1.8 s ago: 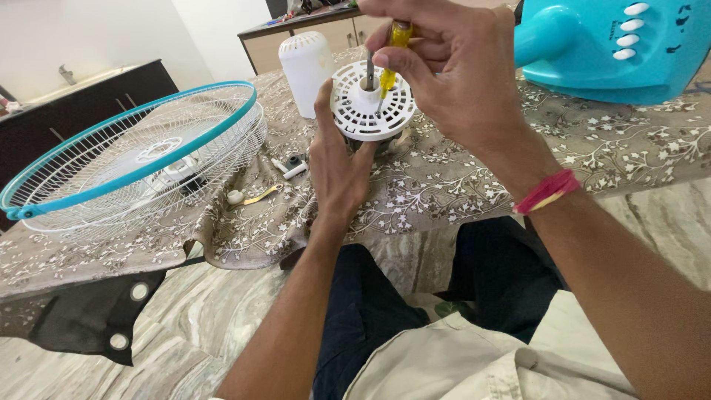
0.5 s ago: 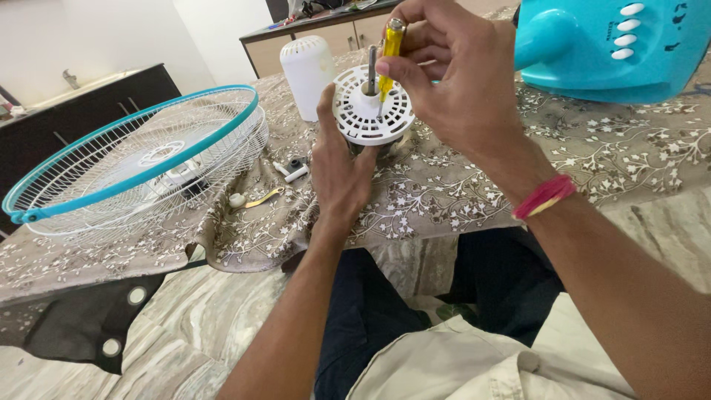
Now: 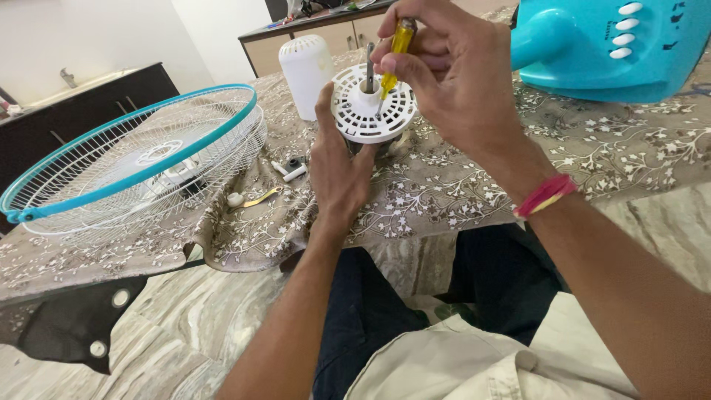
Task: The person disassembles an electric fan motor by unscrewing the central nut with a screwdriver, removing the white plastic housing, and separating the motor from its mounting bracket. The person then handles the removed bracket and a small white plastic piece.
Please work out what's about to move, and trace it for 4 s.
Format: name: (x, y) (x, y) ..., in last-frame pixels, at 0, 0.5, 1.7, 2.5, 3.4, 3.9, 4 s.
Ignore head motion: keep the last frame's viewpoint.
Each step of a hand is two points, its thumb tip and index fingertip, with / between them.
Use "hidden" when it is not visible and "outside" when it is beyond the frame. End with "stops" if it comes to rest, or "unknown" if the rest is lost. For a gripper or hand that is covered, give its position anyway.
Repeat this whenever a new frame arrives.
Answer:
turquoise table fan body with motor: (520, 48) (531, 44) (487, 64) (481, 70) (479, 74) (495, 53) (497, 60)
yellow screwdriver: (393, 61) (399, 63) (512, 98) (502, 123) (486, 122) hidden hidden
left hand: (376, 133)/(326, 84) (378, 133)/(326, 85) (371, 138)/(325, 88) (374, 167)/(329, 99) (388, 170)/(349, 125) (372, 160)/(350, 132) (356, 140)/(350, 127)
right hand: (378, 55)/(381, 26) (382, 55)/(395, 20) (495, 42)/(496, 64) (493, 48)/(490, 70) (484, 53)/(490, 66) (445, 112)/(444, 93) (432, 144)/(405, 95)

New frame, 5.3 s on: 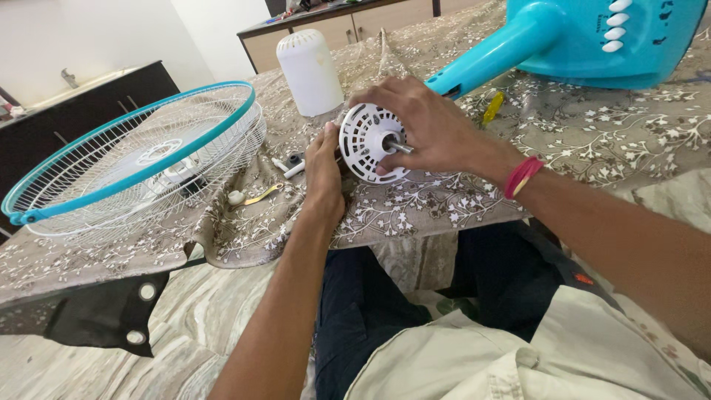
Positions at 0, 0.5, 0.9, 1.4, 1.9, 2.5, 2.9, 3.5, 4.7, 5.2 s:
turquoise table fan body with motor: (484, 61) (483, 65) (495, 40) (495, 40) (478, 44) (472, 57) (473, 57) (474, 4) (459, 19) (453, 40)
left hand: (327, 125)/(350, 127) (326, 128)/(345, 124) (335, 135)/(353, 133) (364, 77)/(382, 97) (356, 78)/(363, 102) (318, 81)/(363, 110) (343, 75)/(375, 101) (376, 77)/(352, 39) (381, 113)/(346, 42) (403, 101)/(414, 50)
right hand: (374, 183)/(356, 101) (368, 175)/(367, 105) (372, 126)/(382, 53) (371, 133)/(378, 60) unknown

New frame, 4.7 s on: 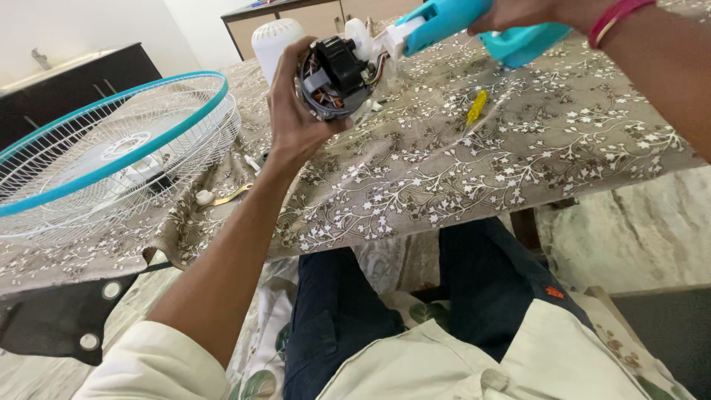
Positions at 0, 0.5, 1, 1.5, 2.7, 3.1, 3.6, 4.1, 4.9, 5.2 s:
turquoise table fan body with motor: (440, 19) (433, 41) (433, 57) (421, 63) (418, 46) (414, 56) (432, 58) (442, 57) (448, 50) (450, 56)
left hand: (357, 119)/(318, 43) (381, 106)/(390, 53) (383, 149)/(412, 93) (360, 150)/(387, 90) (387, 99)/(335, 90) (364, 77)/(372, 113) (413, 85)/(427, 102) (441, 97)/(457, 88) (418, 128)/(439, 136) (307, 148)/(318, 139)
right hand: (473, 45)/(469, 13) (436, 50)/(455, 15) (448, 65)/(446, 32) (444, 66)/(441, 36) (453, 75)/(460, 43) (452, 75)/(459, 46) (470, 70)/(467, 42) (454, 63)/(451, 51) (478, 52)/(474, 41) (497, 29)/(479, 23)

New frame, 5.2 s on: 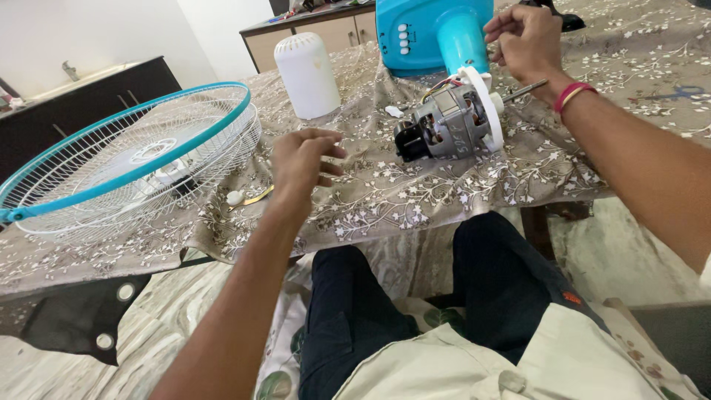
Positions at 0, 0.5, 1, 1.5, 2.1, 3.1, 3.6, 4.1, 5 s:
small black gearbox cover plate: (295, 163) (295, 163) (295, 163) (295, 163) (295, 163) (295, 163) (295, 163) (306, 169) (303, 144)
thin white plastic gear shaft: (274, 166) (273, 166) (272, 165) (273, 168) (282, 166) (274, 150) (257, 162) (170, 173) hidden
short white plastic tube knob: (292, 171) (292, 171) (292, 171) (292, 171) (292, 171) (328, 160) (334, 157) hidden hidden
left hand: (327, 147)/(336, 139) (293, 165)/(289, 159) (260, 171)/(266, 154) (262, 168)/(268, 162) (290, 170)/(286, 163) (276, 148)/(272, 147) (246, 157)/(254, 131) (213, 173)/(220, 167) (277, 142)/(269, 152)
right hand: (508, 38)/(490, 33) (493, 30)/(484, 28) (383, 97)/(368, 98) (292, 168)/(274, 158) (320, 142)/(314, 151) (339, 159)/(338, 151) (346, 156)/(344, 150) (326, 166)/(311, 147) (309, 141)/(313, 130)

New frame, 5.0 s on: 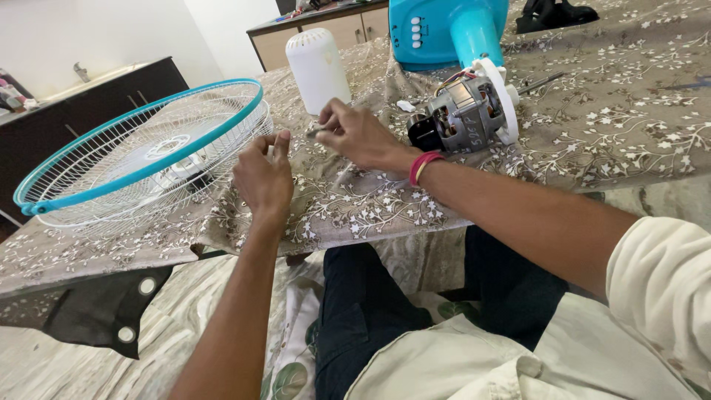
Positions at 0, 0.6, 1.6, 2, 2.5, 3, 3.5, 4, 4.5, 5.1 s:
small black gearbox cover plate: (319, 131) (336, 105) (321, 121) (324, 125) (318, 133) (315, 134) (314, 127) (316, 129) (313, 127) (318, 131)
thin white plastic gear shaft: hidden hidden (282, 155) (283, 155) (283, 155) (278, 155) (279, 155) (278, 156) (267, 158) (270, 154)
left hand: (288, 135)/(279, 146) (303, 140)/(290, 131) (306, 141)/(295, 139) (305, 146)/(294, 131) (312, 150)/(301, 141) (302, 140)/(290, 134) (312, 146)/(293, 142) (311, 146)/(304, 133) (306, 143)/(293, 139) (296, 136)/(288, 138)
right hand: (319, 134)/(324, 123) (358, 94)/(323, 105) (331, 118)/(320, 121) (334, 119)/(324, 124) (323, 132)/(317, 137) (323, 126)/(315, 134) (320, 128)/(313, 135) (319, 131)/(309, 135) (316, 138)/(306, 134) (312, 141)/(310, 141)

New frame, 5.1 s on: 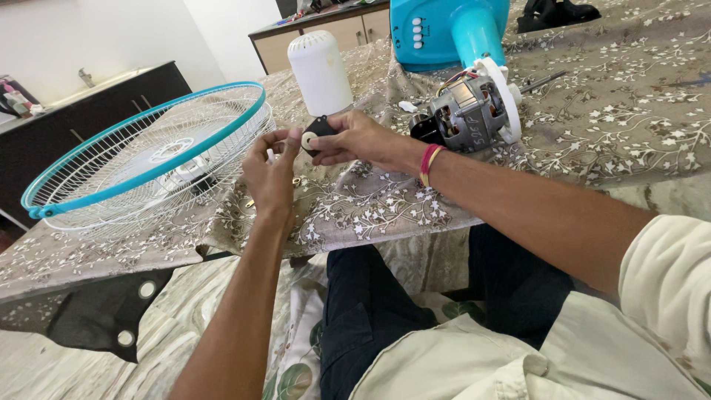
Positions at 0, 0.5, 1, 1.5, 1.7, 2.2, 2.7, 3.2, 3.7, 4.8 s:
small black gearbox cover plate: (319, 132) (332, 129) (332, 132) (330, 131) (328, 125) (325, 118) (323, 129) (332, 118) (347, 137) (340, 138)
small round white plastic gear: (310, 140) (326, 130) (324, 132) (321, 133) (317, 133) (315, 132) (313, 139) (309, 137) (311, 133) (316, 151)
thin white plastic gear shaft: (271, 156) (285, 153) (309, 140) (304, 141) (309, 143) (309, 143) (310, 148) (306, 147) (305, 143) (286, 143)
left hand: (297, 137)/(288, 140) (301, 161)/(286, 137) (314, 148)/(305, 135) (312, 149)/(302, 140) (314, 151)/(303, 145) (310, 152)/(301, 143) (314, 156)/(296, 133) (307, 148)/(299, 130) (306, 147)/(302, 125) (286, 143)/(283, 146)
right hand: (313, 142)/(310, 142) (328, 130)/(328, 130) (326, 132)/(326, 133) (324, 135)/(326, 131) (321, 138)/(324, 127) (326, 125)/(323, 118) (320, 146)/(319, 123) (332, 119)/(329, 111) (343, 119)/(334, 123) (320, 165)/(316, 144)

